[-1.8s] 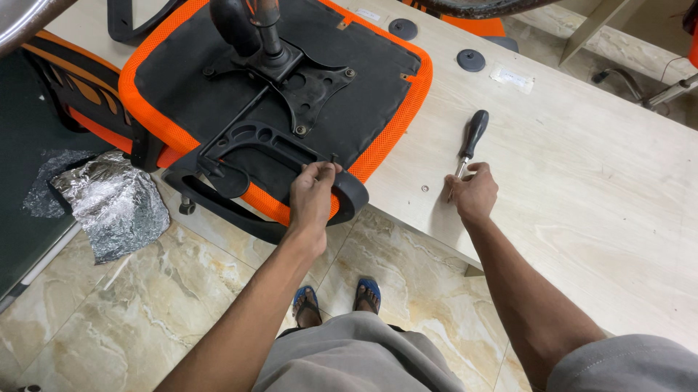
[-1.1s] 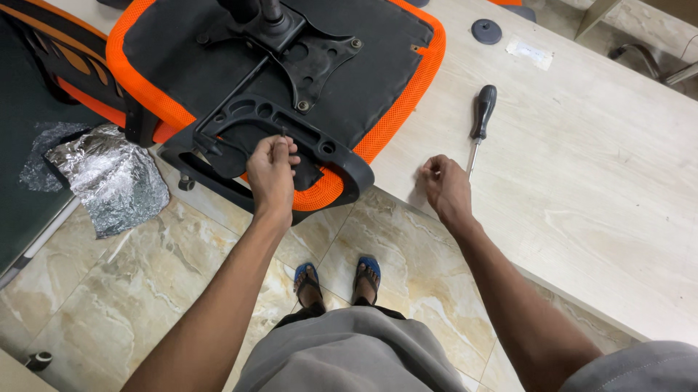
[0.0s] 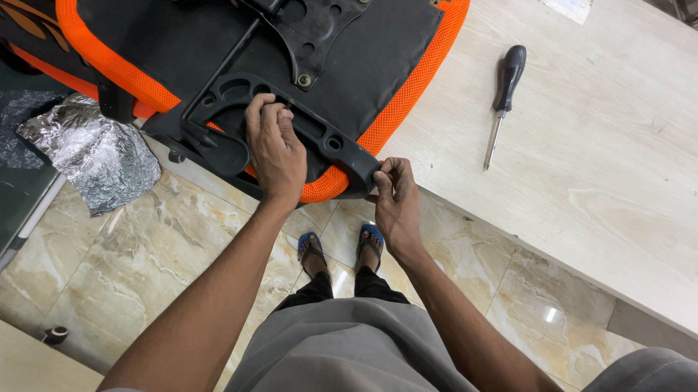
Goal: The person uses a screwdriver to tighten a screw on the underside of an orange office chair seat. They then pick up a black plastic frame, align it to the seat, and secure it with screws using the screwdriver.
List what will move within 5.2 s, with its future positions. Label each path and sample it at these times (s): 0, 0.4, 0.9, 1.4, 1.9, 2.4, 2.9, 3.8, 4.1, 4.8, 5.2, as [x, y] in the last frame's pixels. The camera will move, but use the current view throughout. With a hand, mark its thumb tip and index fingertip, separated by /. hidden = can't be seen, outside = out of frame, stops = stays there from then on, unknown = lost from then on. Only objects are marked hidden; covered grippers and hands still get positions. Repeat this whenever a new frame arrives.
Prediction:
right hand: [377, 170]/[377, 175] [375, 167]/[377, 168] [341, 139]/[343, 133] [334, 138]/[336, 128] [338, 138]/[352, 117] [329, 143]/[341, 125] [330, 142]/[333, 128] [331, 136]/[336, 121] [342, 127]/[352, 118] [339, 131]/[345, 128] [331, 138]/[341, 120]

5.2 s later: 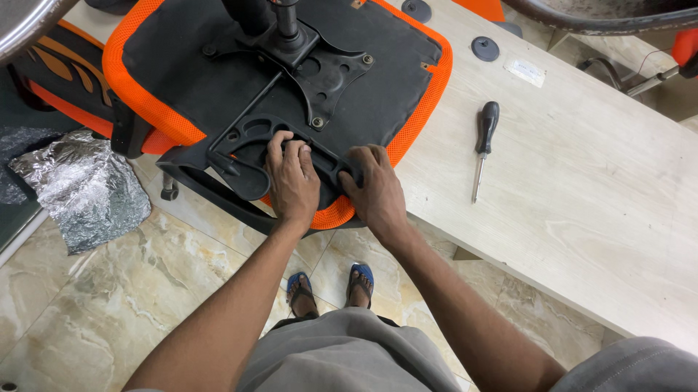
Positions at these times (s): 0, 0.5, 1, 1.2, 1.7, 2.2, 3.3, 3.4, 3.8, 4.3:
black plastic armrest frame: [299, 140] [299, 141] [299, 141] [297, 141] [294, 138] [289, 143] [286, 139] stops
dark screw: hidden hidden hidden hidden [297, 137] [293, 153] hidden hidden hidden hidden
left hand: [307, 149]/[306, 148] [307, 149]/[307, 148] [307, 149]/[306, 147] [306, 150]/[306, 147] [289, 139]/[298, 139] [289, 157]/[301, 157] [323, 192]/[312, 189] [325, 187]/[312, 183] [309, 193]/[307, 176] [328, 192]/[310, 178]
right hand: [341, 176]/[350, 161] [351, 183]/[350, 176] [353, 173]/[354, 167] [355, 182]/[366, 167] [345, 199]/[361, 179] [341, 184]/[342, 185] [342, 168]/[342, 179] [342, 167]/[341, 179] [344, 166]/[342, 178] [338, 165]/[337, 178]

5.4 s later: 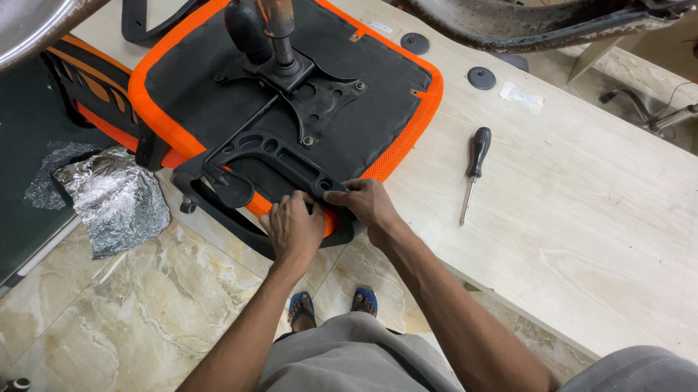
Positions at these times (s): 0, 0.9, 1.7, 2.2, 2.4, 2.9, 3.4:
left hand: [319, 206]/[310, 206] [305, 190]/[305, 200] [315, 187]/[316, 197] [324, 189]/[328, 194] [317, 190]/[315, 195] stops
right hand: [326, 193]/[329, 198] [337, 210]/[354, 187] [340, 203]/[350, 183] [338, 184]/[342, 183] [338, 190]/[337, 182] [332, 184]/[330, 181] [338, 186]/[346, 177]

